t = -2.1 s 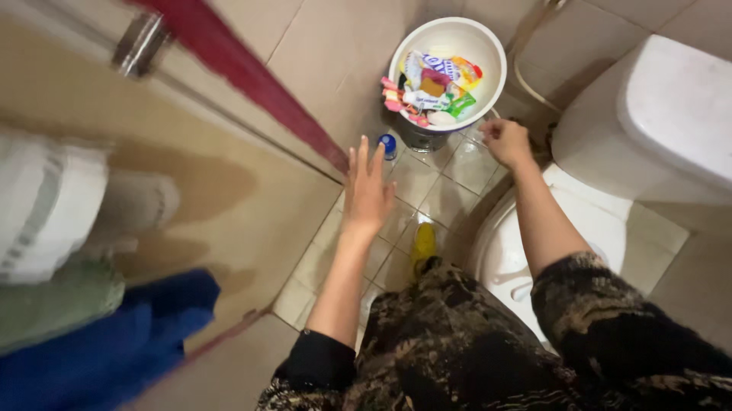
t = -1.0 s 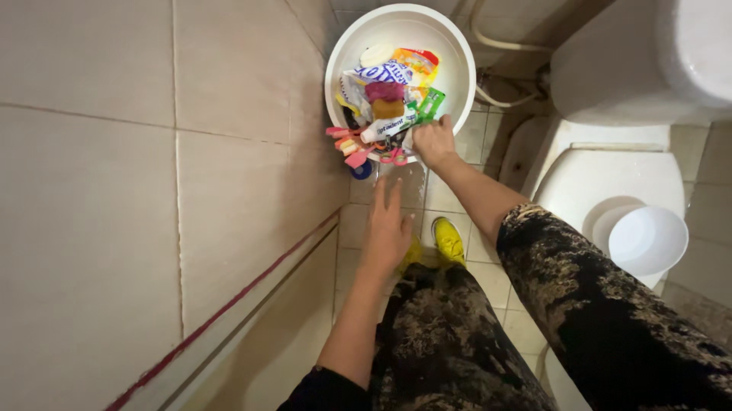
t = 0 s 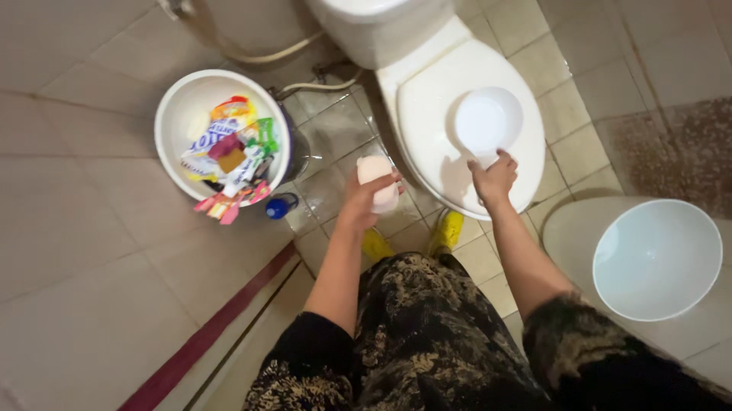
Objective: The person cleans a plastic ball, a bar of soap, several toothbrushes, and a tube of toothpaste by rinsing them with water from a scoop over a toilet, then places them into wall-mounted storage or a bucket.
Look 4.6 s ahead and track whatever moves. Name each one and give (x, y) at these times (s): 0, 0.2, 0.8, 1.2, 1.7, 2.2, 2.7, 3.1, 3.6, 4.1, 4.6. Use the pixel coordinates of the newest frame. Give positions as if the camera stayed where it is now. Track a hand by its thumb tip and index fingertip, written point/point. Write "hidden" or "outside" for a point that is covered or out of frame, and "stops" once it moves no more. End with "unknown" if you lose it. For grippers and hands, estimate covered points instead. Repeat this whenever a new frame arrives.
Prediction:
small white plastic container: (377, 183) (431, 151) (563, 35) (602, 8) outside (623, 104) (580, 168) (569, 162) (602, 140) (639, 51) outside
white plastic water scoop: (487, 123) (503, 116) outside outside outside (673, 269) (605, 277) (653, 249) outside (634, 134) (499, 129)
left hand: (394, 173)/(387, 162) (432, 130)/(418, 124) (567, 16)/(560, 20) outside outside (644, 103)/(624, 106) (596, 164)/(591, 158) (584, 139)/(574, 154) (616, 133)/(599, 120) (629, 72)/(640, 39) (623, 13)/outside
right hand: (471, 160)/(494, 150) (486, 152)/(481, 158) (705, 36)/(702, 22) outside (689, 88)/(689, 89) (623, 272)/(618, 271) (580, 277)/(576, 278) (616, 270)/(616, 271) (680, 207)/(684, 198) (588, 174)/(581, 174) (490, 169)/(482, 171)

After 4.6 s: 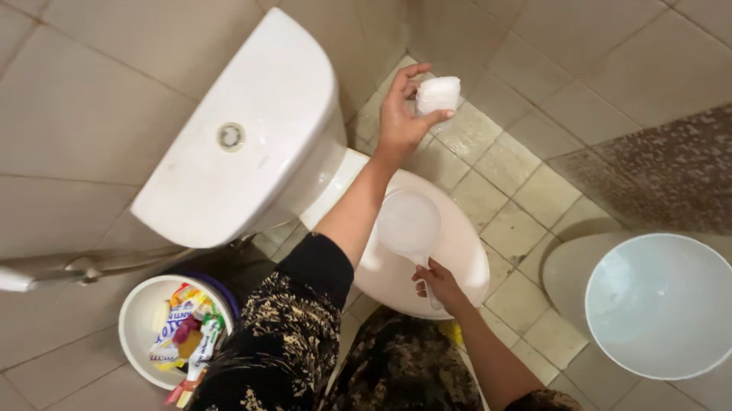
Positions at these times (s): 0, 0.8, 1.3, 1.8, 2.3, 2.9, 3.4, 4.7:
small white plastic container: (438, 97) (378, 129) (371, 164) (330, 126) hidden outside hidden hidden
white plastic water scoop: (408, 224) (406, 228) (388, 220) stops
left hand: (450, 115)/(429, 67) (396, 139)/(361, 88) (394, 175)/(363, 121) (356, 178)/(271, 117) (255, 224)/(207, 197) (246, 223)/(210, 198) (236, 286)/(192, 273) outside
right hand: (417, 265)/(415, 262) (407, 272)/(426, 244) (421, 205)/(436, 173) (357, 142)/(352, 82) unknown

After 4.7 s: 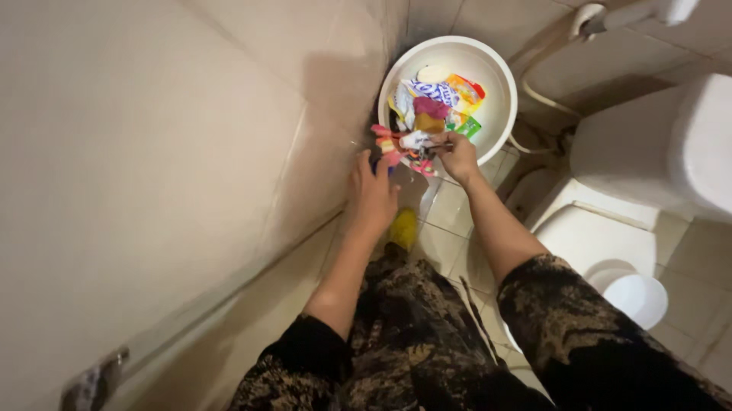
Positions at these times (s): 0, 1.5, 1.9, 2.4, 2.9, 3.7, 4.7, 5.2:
white plastic water scoop: (635, 303) (635, 303) (635, 303) (635, 303) (605, 345) outside outside outside
cream oval bar of soap: (431, 74) (421, 57) (439, 143) (544, 305) (586, 313) outside outside outside
left hand: (395, 187)/(384, 160) (377, 152)/(371, 122) (442, 140)/(431, 118) (576, 305)/(575, 303) (620, 312)/(615, 306) outside outside outside
right hand: (441, 152)/(437, 141) (404, 64)/(436, 49) (432, 158)/(460, 113) (595, 333)/(604, 332) (590, 375)/(580, 369) outside outside outside

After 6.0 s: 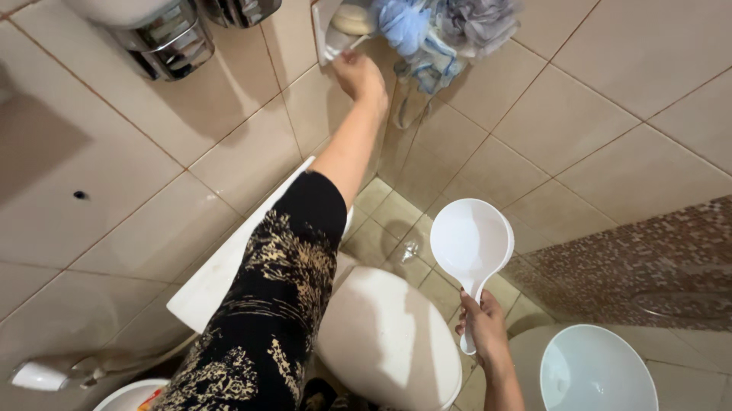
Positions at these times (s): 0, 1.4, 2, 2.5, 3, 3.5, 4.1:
white plastic water scoop: (471, 241) outside (562, 396) (606, 378) (444, 375) (367, 372) (373, 364)
left hand: (363, 59)/(353, 53) (447, 375)/(443, 363) (451, 370)/(449, 357) (446, 375)/(441, 361) outside outside outside
right hand: (464, 294)/(463, 296) outside (548, 405)/(543, 409) outside outside outside (346, 393)/(375, 364)

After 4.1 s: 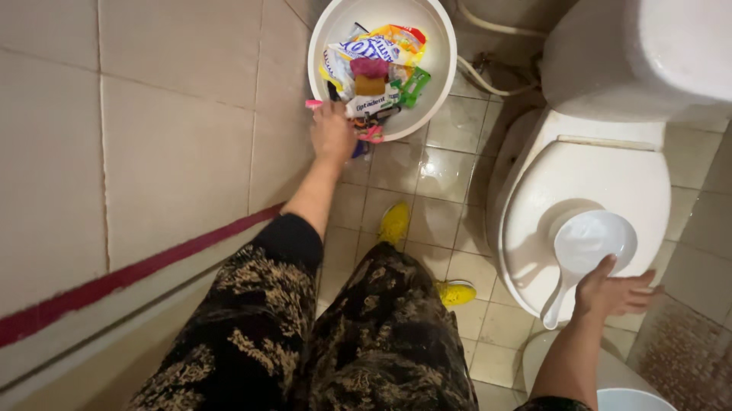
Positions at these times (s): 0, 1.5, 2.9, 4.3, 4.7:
bunch of pink, orange and yellow toothbrushes: (326, 110) (337, 88) (555, 282) (535, 289) (562, 274)
left hand: (354, 127)/(346, 108) (324, 87)/(320, 85) (574, 257)/(556, 266) (563, 293)/(568, 282) (569, 282)/(561, 279)
right hand: (610, 253)/(657, 272) (516, 197)/(528, 184) (568, 269)/(554, 267) (570, 264)/(566, 261) (589, 305)/(617, 313)

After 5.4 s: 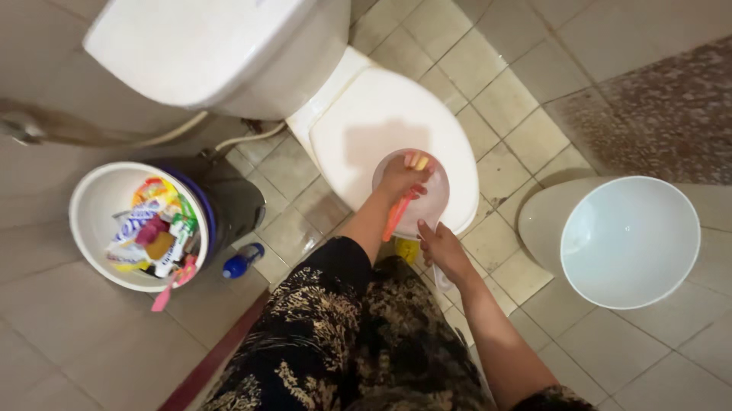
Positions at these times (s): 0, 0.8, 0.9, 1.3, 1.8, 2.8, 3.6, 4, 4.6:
white plastic water scoop: (411, 192) (485, 169) (496, 172) (492, 156) (498, 163) (522, 165) (546, 164) (530, 154) (528, 159)
bunch of pink, orange and yellow toothbrushes: (405, 196) (460, 192) (460, 192) (455, 192) (465, 216) (529, 219) (612, 213) (643, 193) (544, 191)
left hand: (429, 175)/(416, 170) (455, 108)/(418, 75) (448, 129)/(423, 113) (431, 155)/(442, 154) (442, 190)/(450, 161) (472, 191)/(492, 177) (491, 195)/(487, 150) (485, 189)/(490, 154) (477, 181)/(473, 157)
right hand: (420, 220)/(421, 236) (492, 220)/(481, 245) (503, 228)/(487, 254) (527, 219)/(595, 202) (480, 172)/(520, 168) (508, 214)/(508, 187) (555, 127)/(590, 103) (598, 122)/(600, 92) (501, 157)/(512, 141)

